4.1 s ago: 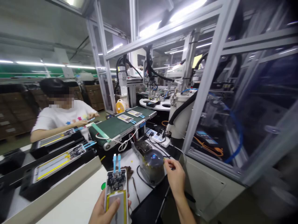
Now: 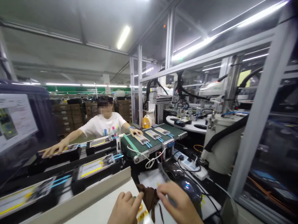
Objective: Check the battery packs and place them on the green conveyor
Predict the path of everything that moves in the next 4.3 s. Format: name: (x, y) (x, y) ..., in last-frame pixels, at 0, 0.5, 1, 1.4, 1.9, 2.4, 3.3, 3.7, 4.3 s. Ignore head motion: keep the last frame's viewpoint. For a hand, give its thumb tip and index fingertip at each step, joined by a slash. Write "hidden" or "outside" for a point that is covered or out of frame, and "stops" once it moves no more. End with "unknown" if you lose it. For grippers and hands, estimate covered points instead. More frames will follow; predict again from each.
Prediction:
white battery pack with blue cables: (153, 134) (152, 133) (149, 148) outside (148, 219) (147, 223) outside stops
right hand: (161, 191)/(158, 192) (153, 137)/(155, 134) (154, 148)/(153, 148) outside/(156, 191) (152, 207)/(151, 202) (163, 209)/(163, 213) (157, 220)/(153, 218) (153, 221)/(150, 222) (154, 223)/(154, 223)

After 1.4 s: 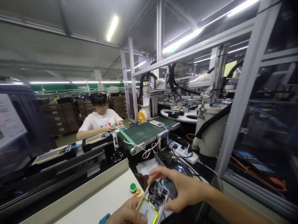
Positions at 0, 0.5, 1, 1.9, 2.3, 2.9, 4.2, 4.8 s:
white battery pack with blue cables: (153, 203) (145, 199) (144, 203) (145, 207) (145, 210) (145, 209) (147, 208) (145, 214)
left hand: (146, 213)/(154, 210) (150, 205)/(147, 190) (149, 203)/(146, 190) (150, 205)/(146, 192) (149, 201)/(147, 193) (148, 204)/(145, 192) (150, 203)/(146, 196) (149, 203)/(147, 192)
right hand: (168, 204)/(151, 175) (149, 190)/(148, 186) (158, 191)/(158, 194) (154, 200)/(150, 199) (150, 202)/(148, 202) (151, 203)/(151, 203) (192, 177)/(193, 179) (150, 201)/(149, 203)

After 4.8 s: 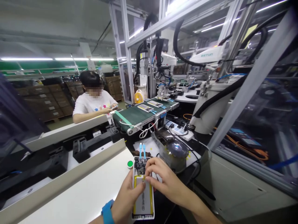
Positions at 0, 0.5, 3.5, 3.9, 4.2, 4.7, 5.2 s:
white battery pack with blue cables: (143, 188) (143, 187) (96, 138) stops
white battery pack with blue cables: (145, 108) (145, 108) (132, 112) (134, 119) (145, 181) (150, 184) (144, 184)
right hand: (148, 177)/(147, 179) (148, 176)/(145, 176) (133, 115)/(135, 112) (139, 121)/(141, 118) (168, 189)/(151, 164) (169, 170)/(167, 164) (152, 176)/(148, 173)

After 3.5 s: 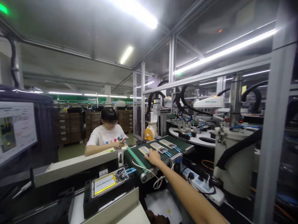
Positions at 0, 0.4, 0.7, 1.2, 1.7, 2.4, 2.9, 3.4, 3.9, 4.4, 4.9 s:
white battery pack with blue cables: (146, 152) (151, 164) outside outside outside outside outside outside outside outside outside
right hand: (146, 156)/(148, 152) (156, 165)/(157, 161) outside outside outside outside outside outside outside outside outside

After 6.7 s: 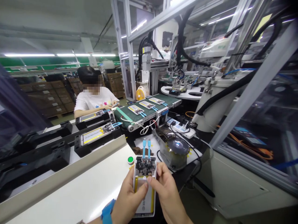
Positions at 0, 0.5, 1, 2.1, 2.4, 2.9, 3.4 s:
white battery pack with blue cables: (145, 185) (150, 175) (150, 176) (144, 179) (143, 178) (145, 179) (153, 183)
left hand: (149, 181)/(145, 167) (150, 175)/(139, 163) (149, 173)/(141, 165) (149, 172)/(146, 163) (145, 170)/(145, 164) (145, 171)/(145, 165) (147, 173)/(146, 163)
right hand: (150, 177)/(160, 176) (191, 156)/(189, 153) (194, 149)/(192, 151) (148, 171)/(147, 173) (154, 167)/(150, 159) (150, 170)/(148, 159) (154, 175)/(153, 158)

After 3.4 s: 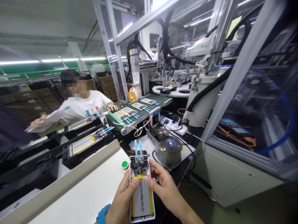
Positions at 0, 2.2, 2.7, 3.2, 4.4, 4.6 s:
white battery pack with blue cables: (141, 188) (0, 189) stops
white battery pack with blue cables: (129, 111) (129, 111) (126, 110) (123, 133) (135, 182) (136, 184)
left hand: (140, 177)/(139, 165) (130, 170)/(135, 158) (147, 152)/(149, 148) unknown
right hand: (147, 177)/(145, 160) (147, 153)/(145, 153) (127, 113)/(129, 109) (135, 136)/(136, 128) (150, 168)/(148, 166) (144, 169)/(142, 168)

